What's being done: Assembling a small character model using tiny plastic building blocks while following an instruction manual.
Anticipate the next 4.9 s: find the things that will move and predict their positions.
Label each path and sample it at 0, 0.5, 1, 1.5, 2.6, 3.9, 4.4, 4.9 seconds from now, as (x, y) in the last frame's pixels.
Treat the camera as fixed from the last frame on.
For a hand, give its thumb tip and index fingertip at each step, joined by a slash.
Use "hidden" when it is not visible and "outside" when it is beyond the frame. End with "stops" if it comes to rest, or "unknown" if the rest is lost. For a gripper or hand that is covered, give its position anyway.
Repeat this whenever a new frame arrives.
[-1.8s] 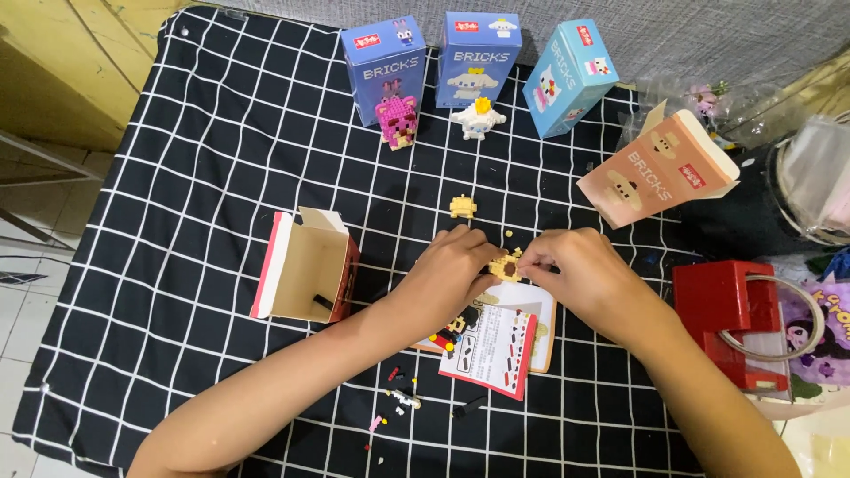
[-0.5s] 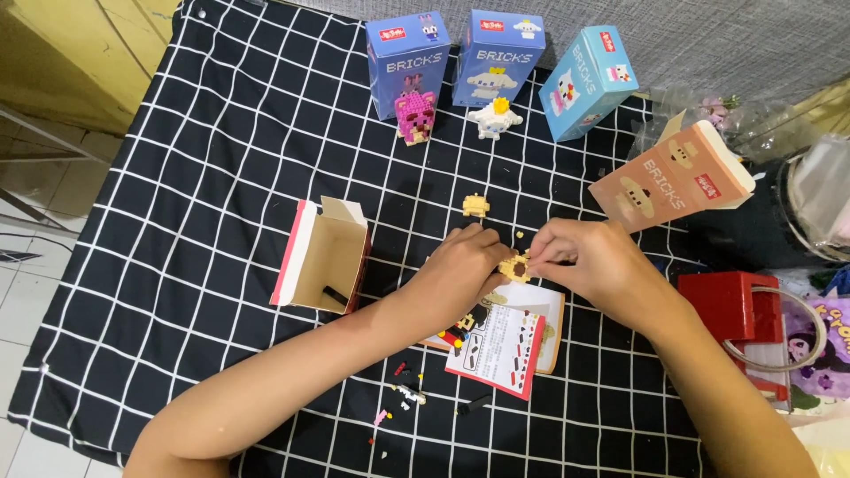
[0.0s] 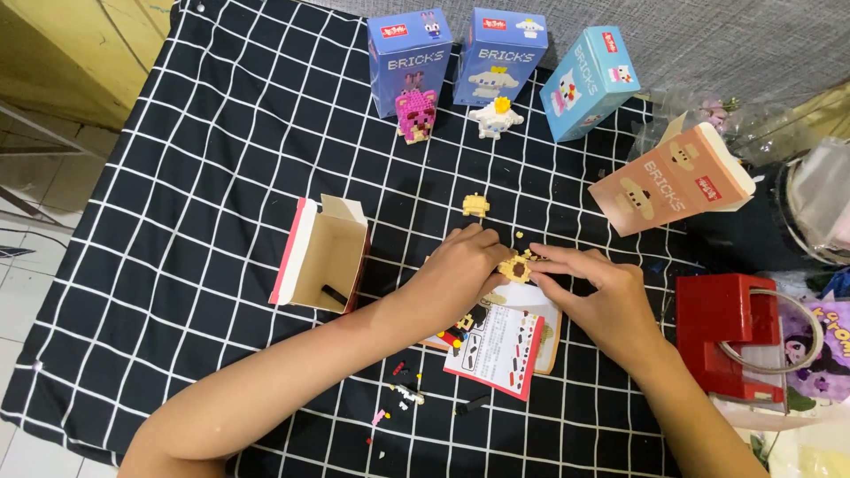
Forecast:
right hand: (538, 273)/(528, 252) (535, 273)/(526, 243) (531, 278)/(530, 258) (531, 277)/(525, 260) (533, 275)/(522, 248) (536, 269)/(519, 235) (530, 273)/(517, 242) (567, 248)/(562, 238)

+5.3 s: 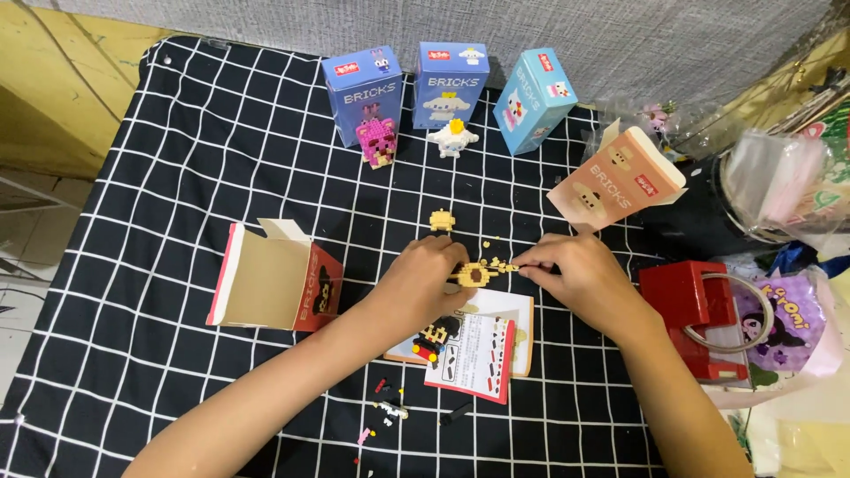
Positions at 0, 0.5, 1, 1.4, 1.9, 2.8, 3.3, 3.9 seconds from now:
left hand: (464, 291)/(463, 262) (462, 287)/(466, 260) (469, 286)/(470, 257) (464, 285)/(467, 259) (454, 285)/(463, 257) (408, 332)/(448, 326) (410, 319)/(458, 309) (406, 321)/(433, 327)
right hand: (524, 272)/(519, 270) (524, 273)/(527, 275) (519, 275)/(508, 272) (518, 275)/(508, 270) (520, 284)/(517, 284) (433, 421)/(403, 417) (416, 434)/(410, 420) (420, 427)/(395, 422)

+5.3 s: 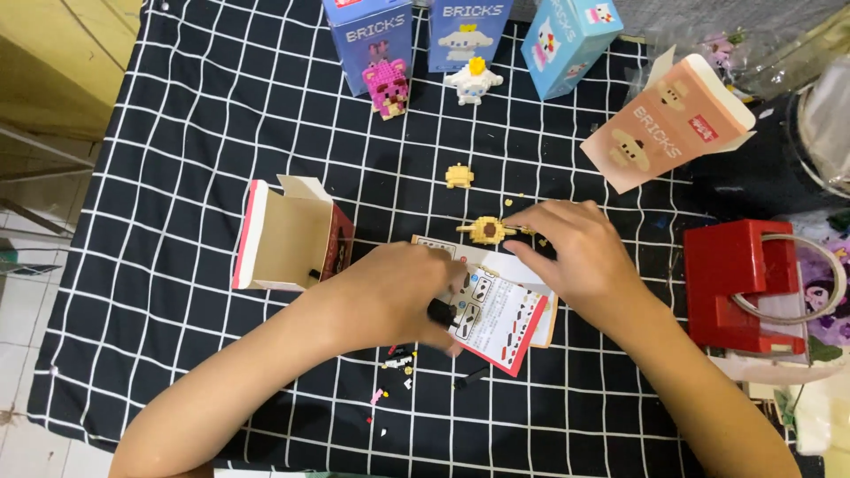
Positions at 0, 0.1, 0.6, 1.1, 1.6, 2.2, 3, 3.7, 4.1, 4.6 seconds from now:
yellow and brown brick model head: (487, 231) (489, 230) (486, 232) (487, 239) (486, 240) (514, 232) (519, 254) (512, 251) (468, 257) (434, 239)
red-bordered instruction sheet: (498, 320) (498, 320) (498, 320) (498, 320) (498, 320) (498, 320) (498, 320) (498, 320) (498, 320) (481, 322)
left hand: (454, 341)/(454, 288) (475, 304)/(478, 256) (481, 248)/(487, 215) (479, 257)/(491, 229) (480, 254)/(491, 227) (508, 254)/(518, 213) (516, 277)/(531, 231) (514, 277)/(527, 230) (475, 282)/(482, 237) (436, 257)/(435, 215)
right hand: (513, 242)/(507, 229) (507, 242)/(502, 225) (508, 235)/(499, 228) (509, 250)/(504, 240) (507, 248)/(503, 242) (538, 255)/(534, 226) (545, 267)/(549, 252) (576, 276)/(578, 253) (534, 288)/(525, 273) (489, 358)/(477, 305)

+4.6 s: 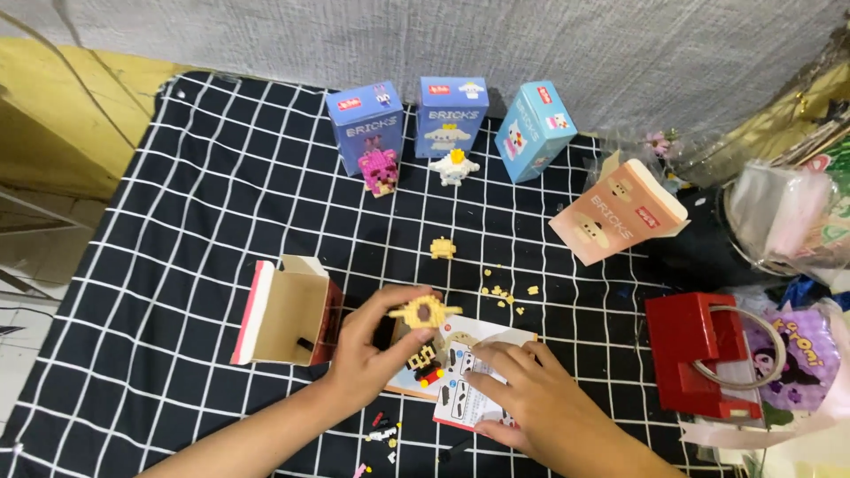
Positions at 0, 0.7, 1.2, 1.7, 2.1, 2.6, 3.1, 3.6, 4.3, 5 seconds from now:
yellow and brown brick model head: (425, 313) (408, 290) (443, 341) (458, 367) (457, 368) (456, 368) (453, 368) (453, 367) (455, 360) (454, 353)
small black brick separator tool: (454, 451) (473, 419) (488, 391) (487, 373) (486, 373) (483, 376) (487, 380) hidden hidden (495, 358)
left hand: (427, 330)/(426, 292) (411, 307)/(405, 269) (449, 363)/(449, 324) (456, 391)/(466, 354) (455, 391)/(466, 354) (450, 387)/(462, 365) (455, 394)/(456, 354) (458, 394)/(457, 345) (457, 386)/(457, 340) (454, 371)/(467, 333)
right hand: (475, 428)/(463, 374) (478, 453)/(456, 445) (496, 415)/(485, 393) (500, 387)/(489, 364) (497, 385)/(487, 364) (493, 389)/(491, 370) (498, 395)/(490, 369) (506, 376)/(491, 356) (490, 367)/(486, 355) (507, 379)/(502, 358)

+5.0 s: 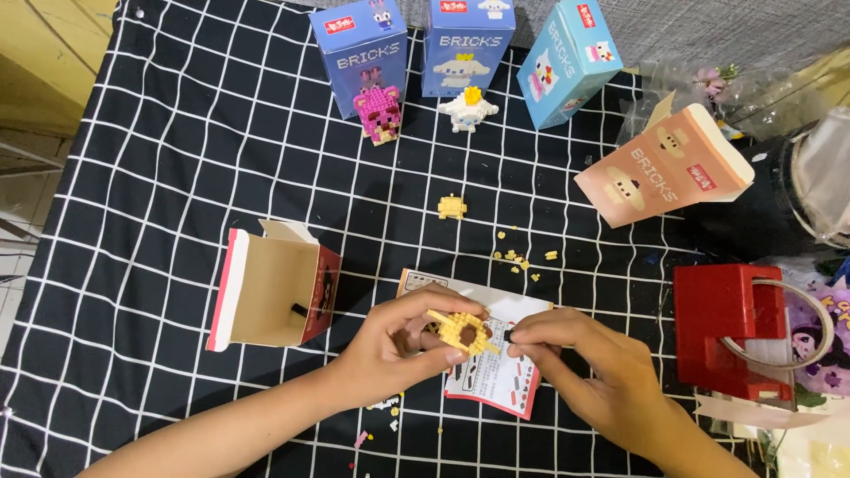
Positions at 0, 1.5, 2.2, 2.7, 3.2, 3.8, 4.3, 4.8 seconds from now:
yellow and brown brick model head: (464, 333) (463, 330) (465, 333) (451, 321) (438, 300) (440, 298) (442, 308) (449, 329)
small black brick separator tool: (509, 336) (486, 333) (487, 338) (506, 334) (518, 340) (490, 386) hidden hidden
left hand: (463, 354)/(479, 312) (462, 347)/(475, 317) (465, 346)/(473, 319) (455, 339)/(459, 303) (442, 327)/(445, 278) (441, 323)/(442, 279) (444, 332)/(451, 288) (453, 352)/(452, 314)
right hand: (523, 362)/(518, 339) (512, 370)/(492, 342) (514, 360)/(492, 342) (526, 360)/(514, 342) (529, 366)/(526, 332) (490, 409)/(480, 394) (438, 435)/(430, 433) (482, 372)/(479, 362)

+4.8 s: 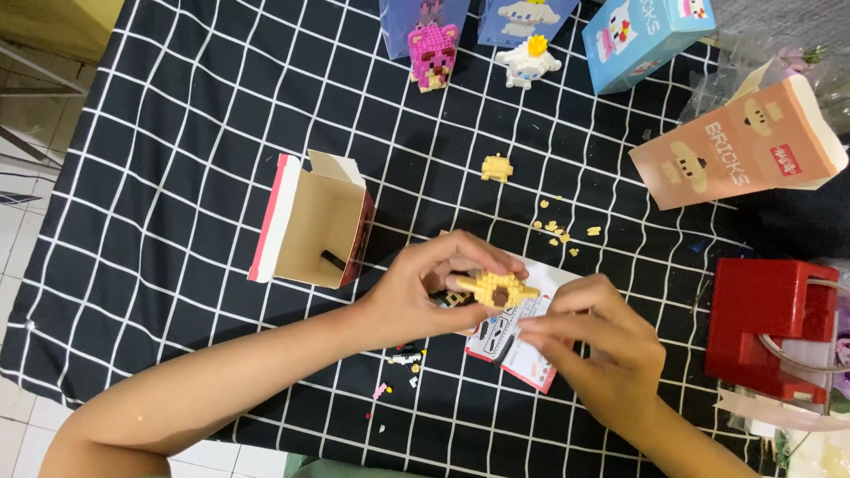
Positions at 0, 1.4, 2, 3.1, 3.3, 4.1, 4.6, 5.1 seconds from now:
yellow and brown brick model head: (497, 289) (498, 314) (501, 315) (506, 317) (505, 316) (506, 321) (511, 329) (507, 318)
left hand: (497, 313)/(503, 274) (500, 336)/(499, 302) (501, 338)/(505, 300) (503, 340)/(514, 300) (502, 339)/(512, 299) (503, 344)/(515, 305) (506, 354)/(517, 312) (508, 346)/(518, 299)
right hand: (523, 338)/(522, 328) (527, 324)/(535, 320) (528, 319)/(534, 319) (535, 338)/(536, 322) (534, 336)/(537, 322) (537, 343)/(535, 332) (539, 350)/(542, 314) (535, 341)/(538, 326)

